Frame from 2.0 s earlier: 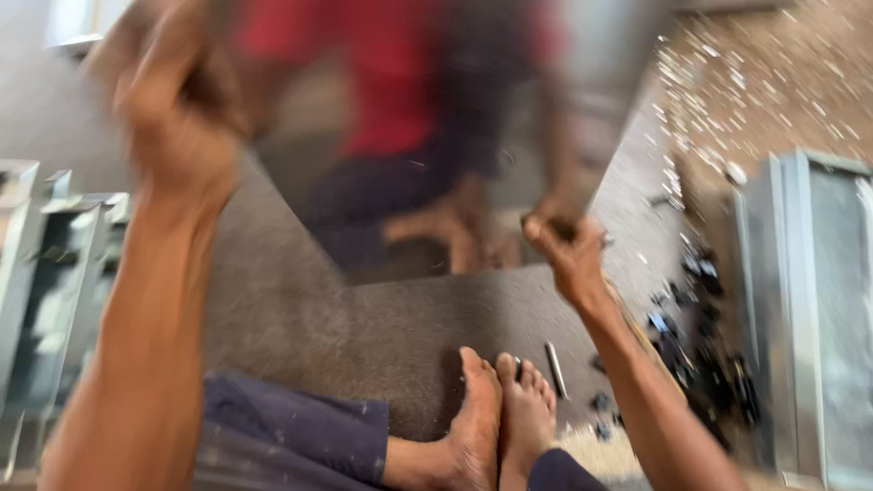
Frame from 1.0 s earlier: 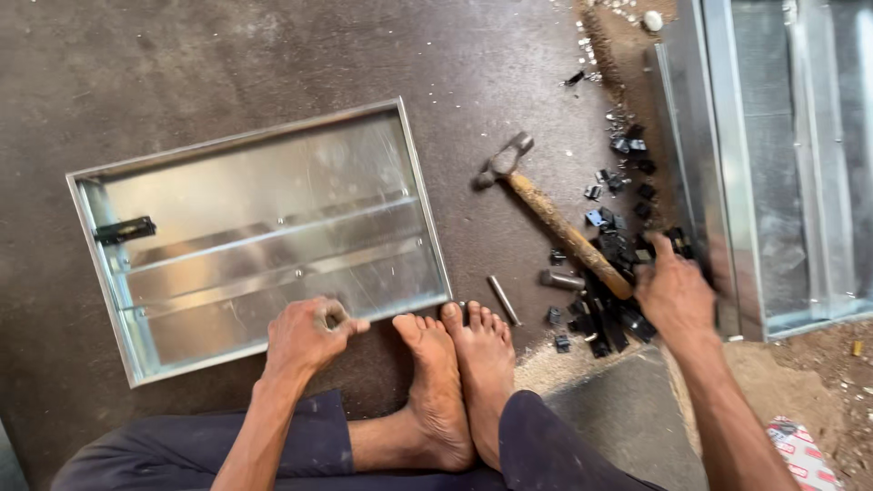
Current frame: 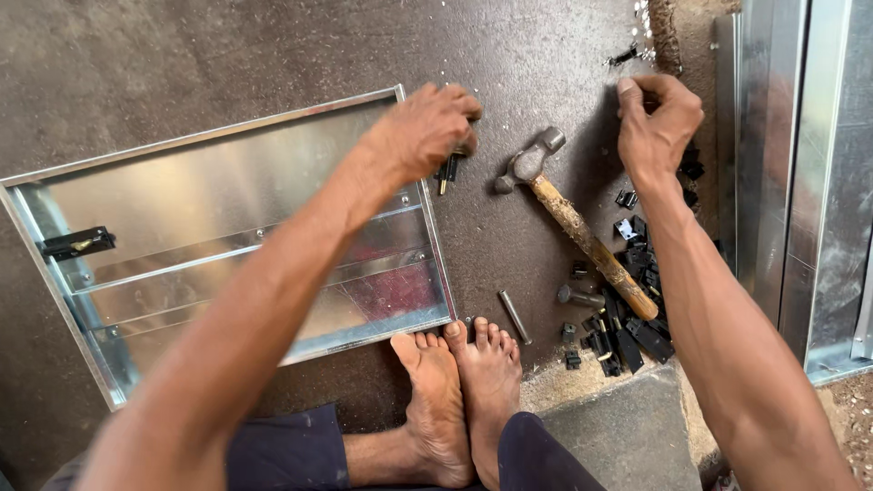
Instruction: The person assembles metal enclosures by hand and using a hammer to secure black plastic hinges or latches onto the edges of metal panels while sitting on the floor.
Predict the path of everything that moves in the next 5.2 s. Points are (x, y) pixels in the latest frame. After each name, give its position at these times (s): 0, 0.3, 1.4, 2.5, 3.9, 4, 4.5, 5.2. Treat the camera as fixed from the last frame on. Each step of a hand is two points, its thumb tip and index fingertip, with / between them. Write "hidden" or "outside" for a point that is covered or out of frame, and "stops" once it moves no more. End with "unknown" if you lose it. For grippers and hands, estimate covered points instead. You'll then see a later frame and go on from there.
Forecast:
wooden-handled hammer: (580, 232) (580, 232) (580, 232) (535, 213) (590, 220) (572, 226) (515, 180) (562, 200)
black sliding latch: (449, 164) (475, 156) (342, 182) (361, 206) (281, 208) stops
thin steel punch: (514, 316) (514, 316) (514, 316) (514, 316) (394, 121) (401, 121) (414, 130) (441, 217)
left hand: (460, 136)/(465, 142) (471, 148)/(467, 143) (386, 182)/(372, 159) (414, 171)/(403, 158) (417, 143)/(429, 128) (414, 127)/(418, 112) (417, 135)/(419, 118) (437, 211)/(449, 208)
right hand: (629, 82)/(633, 80) (623, 123)/(622, 112) (414, 186)/(432, 177) (557, 292)/(554, 301) (598, 301)/(591, 329) (584, 298)/(579, 328) (564, 268)/(565, 285) (578, 262)/(584, 303)

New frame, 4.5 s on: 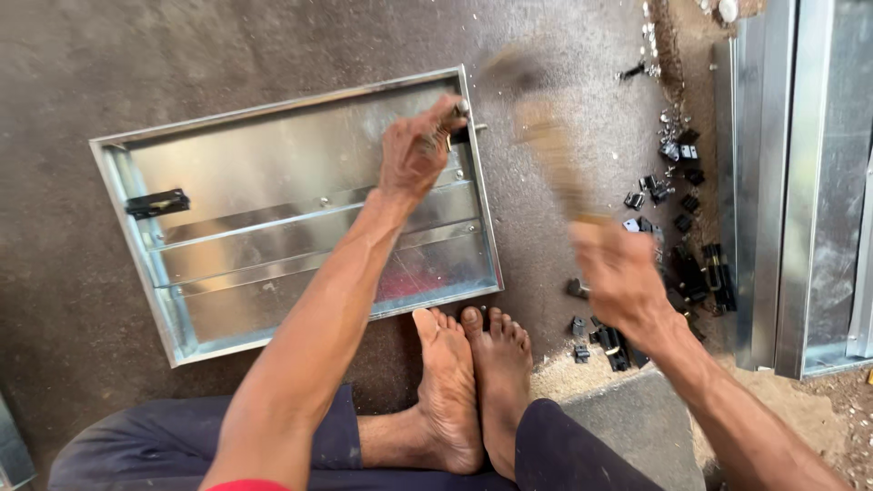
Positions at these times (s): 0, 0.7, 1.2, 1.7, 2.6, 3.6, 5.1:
shiny metal tray: (307, 215) (307, 215) (307, 215) (307, 215) (307, 215) (307, 215) (361, 229)
wooden-handled hammer: (552, 157) (585, 188) (586, 218) (574, 236) hidden (635, 248) (626, 237)
black sliding latch: (460, 134) (460, 134) (460, 134) (460, 134) (460, 134) (435, 119) (476, 119)
thin steel punch: (458, 112) (483, 190) (503, 250) stops
thick dark steel cylinder: (578, 288) (578, 288) (466, 193) (432, 92) (449, 98) (596, 246) (596, 246)
left hand: (458, 119)/(461, 103) (476, 185)/(487, 183) (508, 199)/(504, 180) (439, 109)/(439, 78) (438, 106)/(440, 81) (431, 131)/(412, 120) (435, 320)/(403, 329)
right hand: (599, 229)/(594, 252) (600, 242)/(603, 284) (610, 277)/(614, 306) (593, 287)/(599, 324) (567, 206)/(565, 228) (628, 155)/(625, 154) (595, 227)/(601, 213)

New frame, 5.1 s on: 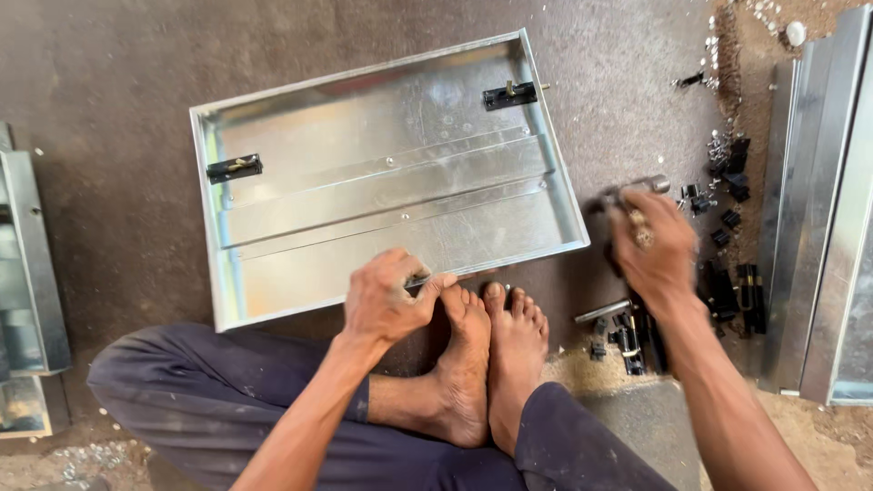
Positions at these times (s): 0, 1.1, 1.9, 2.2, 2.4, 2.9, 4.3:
shiny metal tray: (389, 184) (385, 173) (387, 176) (387, 174) (393, 171) (397, 176) (362, 164)
wooden-handled hammer: (638, 225) (568, 158) (567, 164) (547, 168) (603, 150) hidden (617, 187)
black sliding latch: (510, 95) (508, 95) (511, 99) (514, 98) (518, 94) (515, 95) (491, 79)
left hand: (452, 274)/(419, 281) (497, 89)/(477, 21) (501, 87)/(476, 50) (502, 93)/(474, 17) (497, 94)/(471, 31) (491, 99)/(465, 19) (376, 255)/(412, 267)
right hand: (610, 212)/(618, 200) (570, 233)/(567, 253) (573, 230)/(575, 257) (565, 230)/(569, 265) (588, 232)/(583, 255) (618, 207)/(599, 228) (495, 268)/(497, 237)

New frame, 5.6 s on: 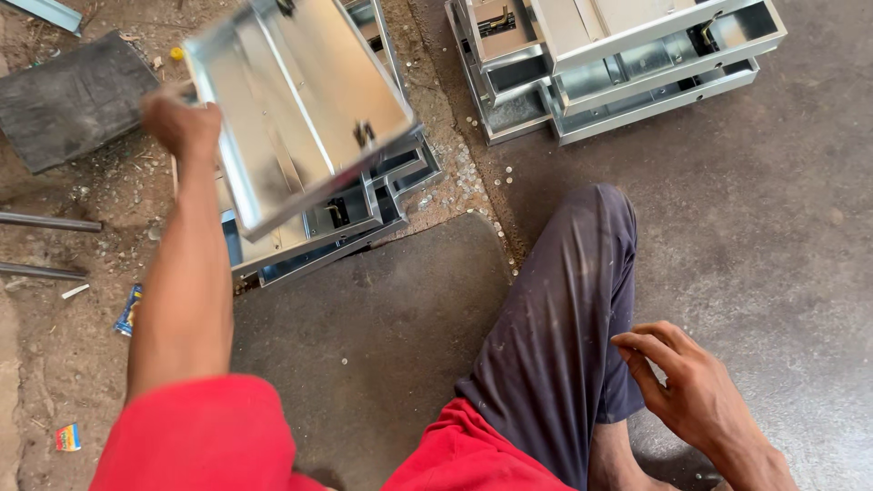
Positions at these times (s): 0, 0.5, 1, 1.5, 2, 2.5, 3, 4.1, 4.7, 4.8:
shiny metal tray: (297, 109) (289, 130) hidden hidden hidden hidden hidden hidden hidden hidden
left hand: (207, 105)/(198, 85) (360, 198)/(360, 180) outside outside (760, 425)/(758, 432) outside outside outside outside outside
right hand: (627, 363)/(616, 343) (651, 315)/(647, 303) outside outside outside outside outside outside outside outside

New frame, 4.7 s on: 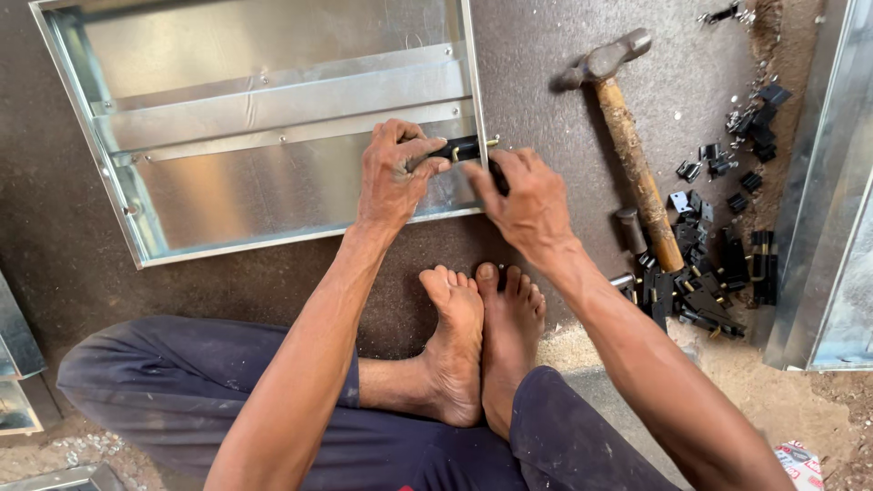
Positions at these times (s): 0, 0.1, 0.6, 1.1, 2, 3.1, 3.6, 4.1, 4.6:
wooden-handled hammer: (630, 157) (630, 157) (630, 157) (622, 146) (608, 191) (595, 228) (563, 179) (628, 232) (691, 287)
black sliding latch: (458, 149) (459, 148) (476, 142) (480, 147) (489, 146) stops
thin steel punch: (619, 281) (619, 281) (619, 281) (619, 281) (619, 281) (485, 118) (496, 116) (490, 127) (662, 265)
thick dark steel cylinder: (632, 229) (632, 229) (632, 229) (632, 229) (632, 229) (632, 229) (632, 229) (632, 212) (633, 197)
left hand: (452, 168)/(445, 140) (451, 168)/(445, 142) (471, 156)/(465, 131) (472, 157)/(468, 139) (478, 163)/(480, 139) (487, 129)/(492, 104) (483, 132)/(497, 116) (499, 135)/(499, 134) (606, 202)/(627, 181)
right hand: (476, 167)/(496, 154) (479, 171)/(493, 173) (512, 162)/(527, 158) (621, 212)/(629, 225) (604, 258)/(595, 244) (602, 284)/(591, 306) (589, 251)/(602, 293) (637, 308)/(614, 317) (673, 349)/(648, 376)

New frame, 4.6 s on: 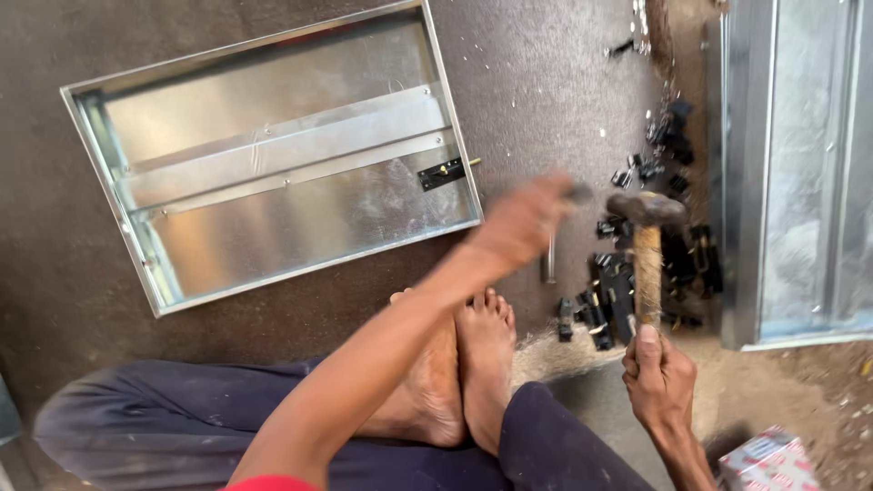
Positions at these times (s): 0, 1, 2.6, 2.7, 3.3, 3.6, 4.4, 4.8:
shiny metal tray: (280, 153) (280, 153) (280, 153) (280, 153) (266, 117) (320, 144) (296, 158) (301, 166)
wooden-handled hammer: (648, 270) (505, 205) (599, 325) (599, 325) (599, 325) (599, 325) (599, 325) (591, 290)
black sliding latch: (442, 173) (442, 173) (442, 173) (442, 173) (473, 70) (461, 152) stops
thick dark steel cylinder: (573, 195) (434, 141) (550, 107) stops
left hand: (559, 206)/(573, 185) (438, 153)/(446, 129) (425, 206)/(412, 186) (419, 233)/(409, 211) (429, 169)/(402, 162) (446, 236)/(432, 224) (433, 236)/(419, 227) (432, 237)/(422, 227)
right hand: (643, 328)/(629, 359) (530, 262)/(527, 282) (646, 129)/(653, 132) (652, 143)/(657, 144) (507, 136)/(497, 128) (546, 30)/outside (589, 223)/(609, 201) (606, 337)/(621, 323)

